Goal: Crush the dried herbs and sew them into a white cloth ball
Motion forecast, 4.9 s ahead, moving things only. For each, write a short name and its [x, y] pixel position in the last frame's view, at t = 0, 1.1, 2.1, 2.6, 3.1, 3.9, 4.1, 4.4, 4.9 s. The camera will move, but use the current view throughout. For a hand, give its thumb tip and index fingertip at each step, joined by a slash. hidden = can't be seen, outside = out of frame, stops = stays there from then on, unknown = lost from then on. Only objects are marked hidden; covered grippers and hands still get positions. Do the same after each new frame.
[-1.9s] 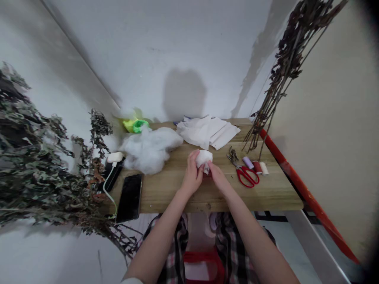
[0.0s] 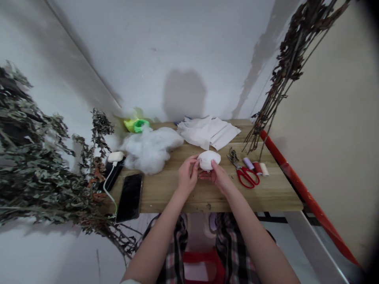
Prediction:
white stuffed cloth ball: [210, 160] [204, 164] [205, 162] [204, 162] [197, 159] [198, 159] [197, 159] [198, 158] [195, 156]
lavender thread spool: [248, 163] [248, 163] [248, 163] [248, 163] [248, 163] [248, 163] [248, 162] [247, 153] [216, 153]
left hand: [198, 164]/[200, 163] [198, 162]/[201, 155] [208, 165]/[200, 154] [206, 162]/[201, 156] [197, 157]/[194, 154] [199, 156]/[195, 155] [197, 156]/[194, 155] [197, 155]/[194, 155] [194, 153]/[198, 150]
right hand: [212, 160]/[200, 162] [201, 171]/[201, 159] [213, 157]/[200, 158] [210, 160]/[201, 159] [210, 162]/[208, 163] [247, 160]/[253, 161] [245, 163]/[250, 163] [248, 152]/[241, 154] [222, 156]/[219, 152]

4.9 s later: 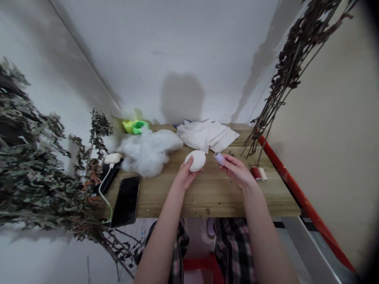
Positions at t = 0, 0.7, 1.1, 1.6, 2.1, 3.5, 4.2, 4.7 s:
white stuffed cloth ball: [195, 160] [201, 169] [203, 171] [197, 171] [198, 173] [204, 171] [197, 165] [198, 166]
lavender thread spool: [220, 159] [218, 159] [218, 161] [210, 164] [212, 170] hidden [203, 182] [201, 183]
left hand: [195, 156]/[199, 154] [194, 164]/[205, 159] [196, 168]/[206, 162] [190, 168]/[200, 161] [192, 166]/[205, 167] [202, 167]/[206, 164] [199, 163]/[198, 160] [200, 167]/[198, 163]
right hand: [223, 161]/[219, 156] [217, 164]/[219, 159] [218, 165]/[217, 163] [218, 163]/[214, 157] [215, 167]/[210, 165] [212, 174]/[211, 172] [209, 176]/[207, 175] [200, 173]/[200, 159]

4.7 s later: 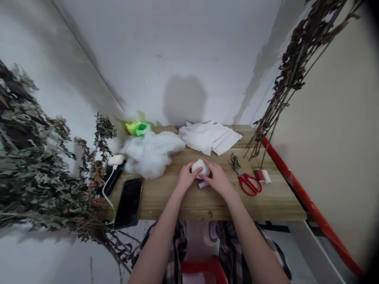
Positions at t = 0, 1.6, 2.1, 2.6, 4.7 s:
white stuffed cloth ball: [200, 168] [194, 166] [195, 169] [196, 174] [196, 173]
left hand: [202, 169]/[199, 164] [192, 159]/[192, 160] unknown
right hand: [201, 175]/[202, 160] [197, 172]/[195, 157] [194, 177]/[194, 160] [189, 171]/[188, 169] [205, 167]/[201, 154]

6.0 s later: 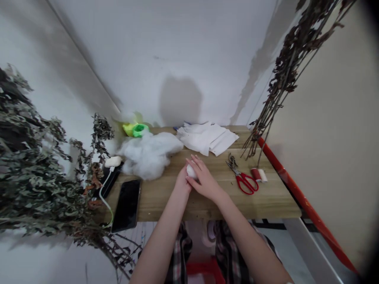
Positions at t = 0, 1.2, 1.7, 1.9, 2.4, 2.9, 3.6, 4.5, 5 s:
white stuffed cloth ball: [191, 171] [197, 166] stops
lavender thread spool: [204, 183] [204, 183] [204, 183] [204, 183] [204, 183] [204, 183] [204, 183] [205, 181] [200, 174]
right hand: [188, 178]/[186, 160] [195, 172]/[201, 152] [200, 173]/[201, 157] [199, 173]/[198, 159] [198, 173]/[198, 163] [199, 171]/[200, 164] [199, 174]/[202, 159] [207, 186]/[205, 182] [208, 178]/[206, 171]

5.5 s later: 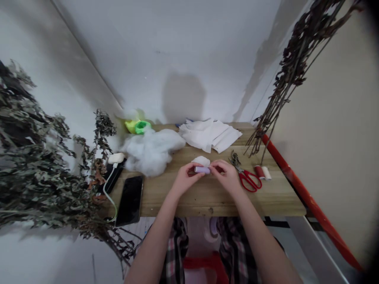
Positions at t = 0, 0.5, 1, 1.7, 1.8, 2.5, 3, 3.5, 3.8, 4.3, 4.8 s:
lavender thread spool: [202, 170] [195, 163] [194, 163] [184, 159] [183, 159] [181, 161] [192, 166] [186, 160] [190, 166] [176, 163] [166, 158]
left hand: [205, 174]/[203, 168] [198, 167]/[195, 162] [197, 167]/[194, 161] [184, 160]/[184, 158] [183, 159]/[182, 158] [180, 160]/[180, 160] [191, 165]/[192, 166] [187, 160]/[186, 161] [189, 165]/[189, 165] [174, 160]/[176, 163] [162, 155]/[167, 160]
right hand: [210, 167]/[209, 169] [213, 166]/[212, 168] [217, 165]/[218, 169] [242, 157]/[245, 161] [248, 155]/[251, 160] [270, 156]/[273, 157] [213, 168]/[213, 155] [209, 168]/[209, 178] [233, 153]/[228, 161] [258, 151]/[255, 159] [266, 158]/[267, 155]

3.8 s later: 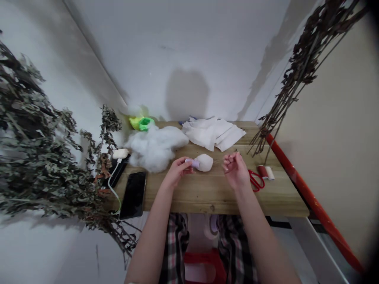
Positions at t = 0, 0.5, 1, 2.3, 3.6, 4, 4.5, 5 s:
lavender thread spool: [192, 163] [179, 160] [169, 154] [188, 158] [191, 157] [191, 161] [180, 156] [181, 153]
left hand: [192, 162]/[192, 162] [177, 157]/[179, 159] [166, 152]/[170, 156] [187, 157]/[188, 157] [190, 158]/[190, 157] [190, 159]/[191, 160] [181, 155]/[179, 158] [184, 154]/[180, 155]
right hand: [237, 151]/[232, 159] [262, 150]/[259, 158] [270, 157]/[271, 155] [242, 151]/[238, 159] [192, 167]/[191, 161] [211, 159]/[207, 164] [257, 150]/[251, 153] [259, 151]/[256, 157]

